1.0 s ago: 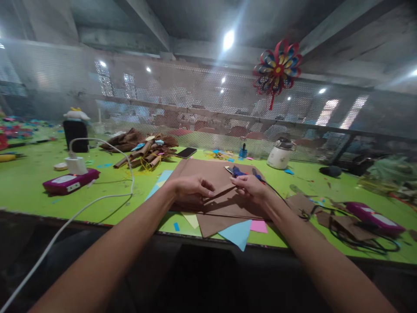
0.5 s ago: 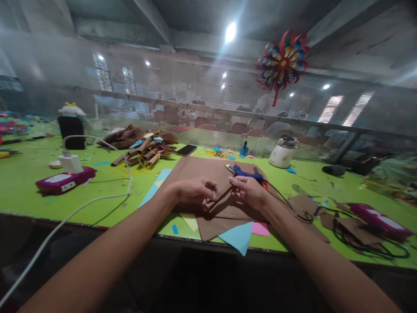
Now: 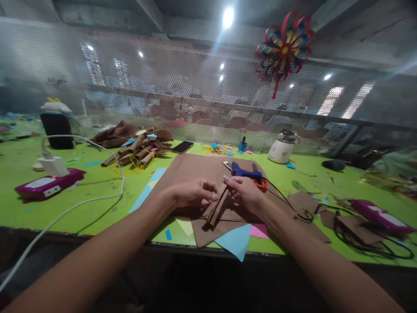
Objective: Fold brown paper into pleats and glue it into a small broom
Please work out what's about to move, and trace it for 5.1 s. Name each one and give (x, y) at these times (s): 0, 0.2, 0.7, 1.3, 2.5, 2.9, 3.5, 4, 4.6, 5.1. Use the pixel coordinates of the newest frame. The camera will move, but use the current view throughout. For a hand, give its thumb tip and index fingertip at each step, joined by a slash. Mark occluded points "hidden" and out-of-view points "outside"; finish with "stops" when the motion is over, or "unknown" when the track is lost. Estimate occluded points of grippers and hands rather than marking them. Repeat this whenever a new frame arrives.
pleated brown paper: (218, 204) (220, 201) (219, 192) (220, 192) (224, 186) (223, 180) (220, 187) (219, 201) stops
left hand: (220, 200)/(220, 197) (220, 197)/(218, 193) (220, 189)/(219, 186) (220, 189)/(220, 188) (212, 188)/(227, 184) (218, 174)/(220, 171) unknown
right hand: (225, 178)/(229, 190) (228, 174)/(227, 191) (225, 179)/(226, 189) (242, 165)/(236, 166) (229, 188)/(224, 175) (223, 185)/(224, 173) (235, 172)/(236, 180) (222, 205)/(223, 208) (222, 205)/(222, 210) (224, 206)/(228, 212)

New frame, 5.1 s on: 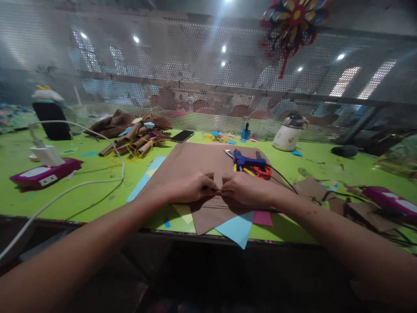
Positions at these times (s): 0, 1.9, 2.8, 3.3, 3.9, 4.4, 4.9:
right hand: (224, 193)/(228, 200) (232, 196)/(231, 199) (226, 196)/(229, 197) (231, 198)/(230, 198) (233, 195)/(229, 198) (225, 188)/(221, 187) (223, 188)/(223, 189)

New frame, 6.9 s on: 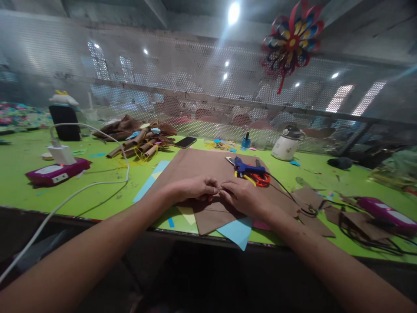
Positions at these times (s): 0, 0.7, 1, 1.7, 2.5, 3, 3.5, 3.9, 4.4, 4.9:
pleated brown paper: (219, 190) (218, 185) (222, 181) (219, 185) (222, 182) (225, 182) (227, 183) (227, 183) (227, 183) (230, 178)
left hand: (222, 193)/(217, 195) (222, 188)/(220, 188) (227, 183)/(225, 186) (223, 192)/(229, 190) (232, 179)/(234, 186) (234, 186)/(230, 186) (233, 184)/(231, 186) (234, 186)/(234, 186) (230, 187)/(229, 194) (230, 183)/(228, 190)
right hand: (223, 191)/(222, 193) (290, 148)/(295, 146) (234, 173)/(229, 167) (228, 193)/(223, 182) (230, 180)/(228, 177) (230, 177)/(228, 177) (232, 176)/(232, 176) (228, 178)/(229, 179) (234, 177)/(234, 178) (242, 169)/(240, 170)

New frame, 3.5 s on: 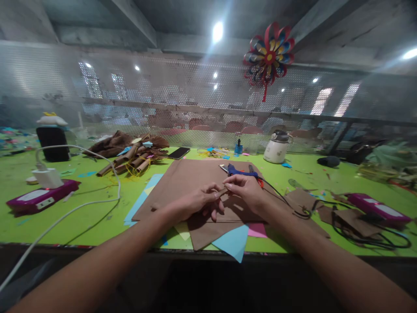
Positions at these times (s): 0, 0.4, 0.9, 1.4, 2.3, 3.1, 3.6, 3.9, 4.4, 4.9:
pleated brown paper: (220, 193) (220, 194) (220, 194) (223, 188) (226, 185) (222, 190) (221, 190) (224, 186) (223, 185) (215, 168)
left hand: (225, 194)/(224, 196) (227, 196)/(227, 195) (223, 197)/(223, 204) (222, 194)/(221, 200) (229, 190)/(226, 198) (219, 194)/(223, 199) (213, 192)/(211, 201) (213, 189)/(211, 197) (210, 187)/(206, 196) (208, 175)/(213, 168)
right hand: (225, 186)/(225, 185) (220, 188)/(222, 188) (226, 186)/(227, 188) (234, 178)/(233, 179) (229, 179)/(228, 179) (228, 190)/(231, 201) (233, 188)/(235, 195) (237, 182)/(239, 191) (239, 182)/(239, 192) (232, 176)/(227, 182)

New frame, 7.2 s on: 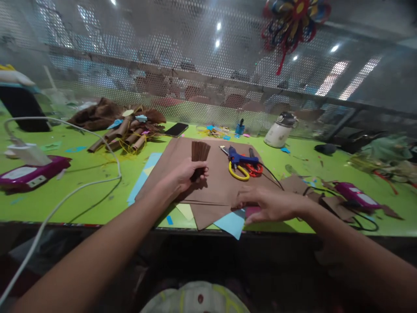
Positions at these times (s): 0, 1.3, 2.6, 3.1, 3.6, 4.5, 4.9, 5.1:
pleated brown paper: (199, 159) (217, 161) (217, 156) (214, 159) hidden hidden hidden hidden
black smartphone: (177, 130) (177, 130) (188, 109) (189, 132) (206, 150) (204, 152) (208, 155) (208, 158)
left hand: (209, 164)/(205, 164) (194, 145)/(191, 149) (191, 114)/(178, 110) (194, 143)/(183, 131) (215, 163)/(204, 152) unknown
right hand: (245, 223)/(234, 214) (227, 152)/(226, 159) (223, 157)/(223, 165) (206, 177)/(206, 179) (212, 153)/(209, 161) (215, 158)/(211, 167) (211, 162)/(214, 171) (217, 159)/(215, 164)

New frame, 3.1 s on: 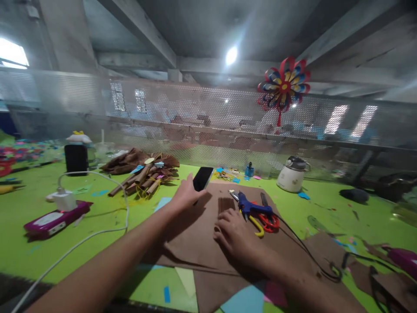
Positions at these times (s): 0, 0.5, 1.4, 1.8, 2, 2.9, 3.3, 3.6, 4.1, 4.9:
black smartphone: (202, 179) (217, 201) (215, 204) (219, 207) (219, 210) (216, 211) (221, 216) (221, 215) (223, 214) (216, 211)
left hand: (206, 190)/(197, 178) (226, 216)/(215, 202) unknown
right hand: (217, 232)/(217, 234) (223, 205)/(220, 212) (226, 211)/(222, 220) (222, 215)/(225, 224) (229, 213)/(226, 216) (220, 228)/(217, 208) (229, 205)/(229, 213) (228, 209)/(225, 212) (217, 214)/(224, 203) (221, 224)/(218, 211)

